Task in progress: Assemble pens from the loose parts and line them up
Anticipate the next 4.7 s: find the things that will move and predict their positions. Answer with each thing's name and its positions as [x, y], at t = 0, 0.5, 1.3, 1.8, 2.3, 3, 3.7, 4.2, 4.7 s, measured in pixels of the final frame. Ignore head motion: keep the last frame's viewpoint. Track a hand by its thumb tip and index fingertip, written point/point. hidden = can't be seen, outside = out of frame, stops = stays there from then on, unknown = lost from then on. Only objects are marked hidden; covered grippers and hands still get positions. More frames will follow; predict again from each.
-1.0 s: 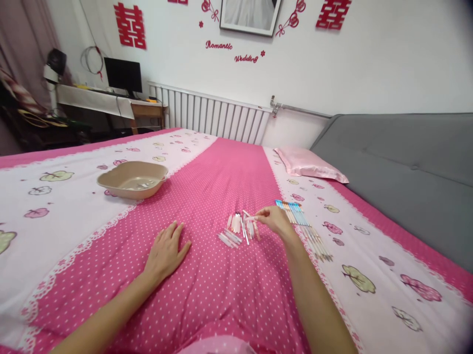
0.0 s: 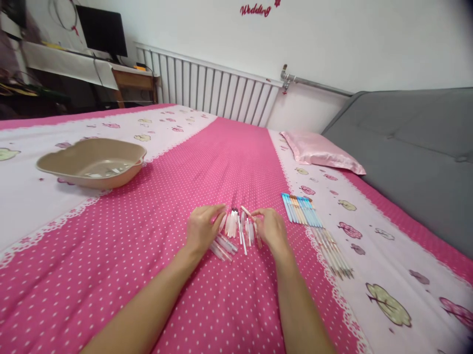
white pen barrel: hidden hidden [252, 221] [258, 213] [249, 213] [246, 214] [247, 213] [244, 213] [234, 210]
peach pink pen part: [255, 217] [256, 225] [257, 237] stops
left hand: [225, 212]/[225, 207] [225, 213]/[225, 208] [226, 213]/[225, 207] [226, 212]/[224, 205] [225, 213]/[225, 210] [230, 217]/[231, 214] [233, 221]/[235, 215] [233, 220]/[236, 215] [230, 216]/[233, 214]
right hand: [257, 217]/[251, 215] [249, 222]/[250, 222] [253, 215]/[255, 221] [256, 206]/[257, 211] [253, 212]/[248, 211] [255, 214]/[249, 213] [259, 212]/[245, 205] [258, 214]/[242, 195] [256, 212]/[249, 180]

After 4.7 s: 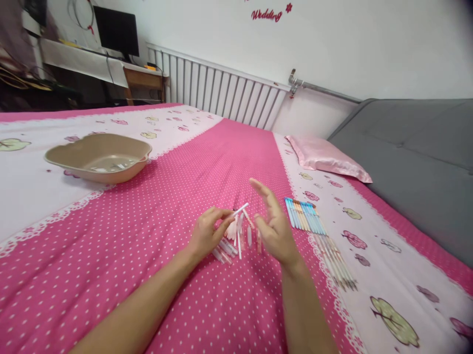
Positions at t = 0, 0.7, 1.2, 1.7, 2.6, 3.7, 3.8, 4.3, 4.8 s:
white pen barrel: [236, 211] [221, 200] [221, 200] [222, 200] [245, 214] [241, 212] stops
translucent pen cap: hidden hidden hidden [245, 212] [267, 193] [252, 196] [251, 197] [249, 195] [248, 195]
left hand: [233, 218]/[235, 216] [223, 208]/[223, 205] [222, 207]/[222, 205] [223, 208]/[222, 206] [239, 224]/[242, 222] [238, 223]/[241, 223] [237, 222]/[241, 223] [237, 221]/[241, 226] [237, 222]/[238, 227]
right hand: [259, 215]/[254, 182] [257, 216]/[251, 211] [241, 219]/[239, 217] [243, 216]/[245, 209] [260, 198]/[262, 191] [245, 206]/[246, 196] [243, 208]/[244, 197] [239, 211]/[239, 202] [237, 212]/[238, 204]

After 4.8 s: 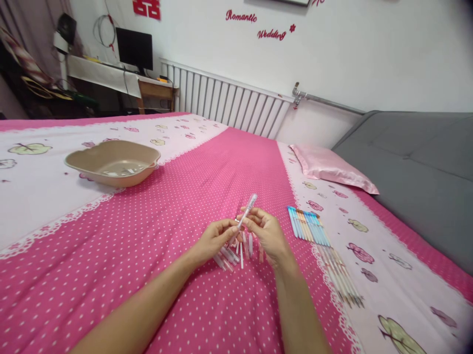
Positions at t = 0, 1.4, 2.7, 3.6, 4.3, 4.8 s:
right hand: [241, 218]/[241, 211] [240, 221]/[240, 210] [244, 217]/[242, 206] [242, 219]/[240, 207] [234, 226]/[239, 208] [241, 223]/[239, 209]

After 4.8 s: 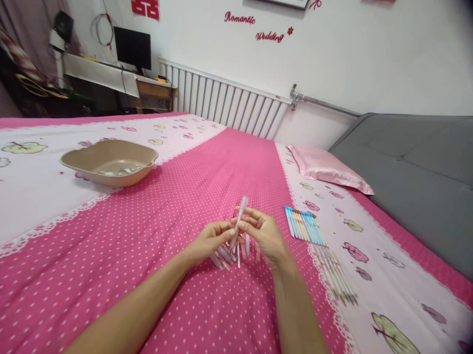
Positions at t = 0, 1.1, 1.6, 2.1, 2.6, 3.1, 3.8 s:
white pen barrel: [237, 225] [234, 220] [237, 222] [242, 223] [237, 220] [220, 209] [278, 228]
translucent pen cap: [243, 204] [237, 202] [241, 205] [248, 208] [241, 204] [206, 188] [270, 203]
left hand: [237, 232]/[242, 239] [238, 231]/[237, 232] [239, 237]/[239, 236] [239, 238]/[240, 247] [237, 236]/[238, 237] [222, 210]/[227, 207] [198, 229]/[202, 218]
right hand: [238, 222]/[236, 209] [230, 222]/[232, 210] [230, 226]/[235, 218] [238, 230]/[235, 220] [231, 227]/[234, 218] [230, 226]/[226, 227] [284, 247]/[277, 247]

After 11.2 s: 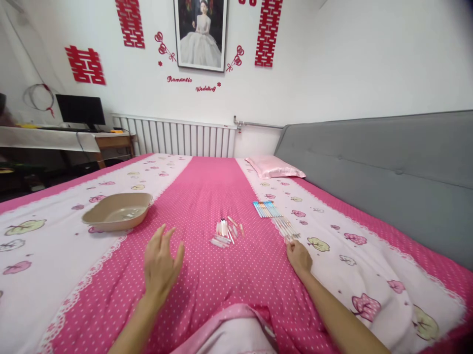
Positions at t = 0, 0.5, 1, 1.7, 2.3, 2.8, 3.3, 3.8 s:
left hand: [180, 246]/[172, 232] [182, 265]/[173, 252] stops
right hand: [289, 243]/[289, 247] [302, 290]/[304, 274] [302, 288]/[305, 275] [304, 288]/[306, 274] stops

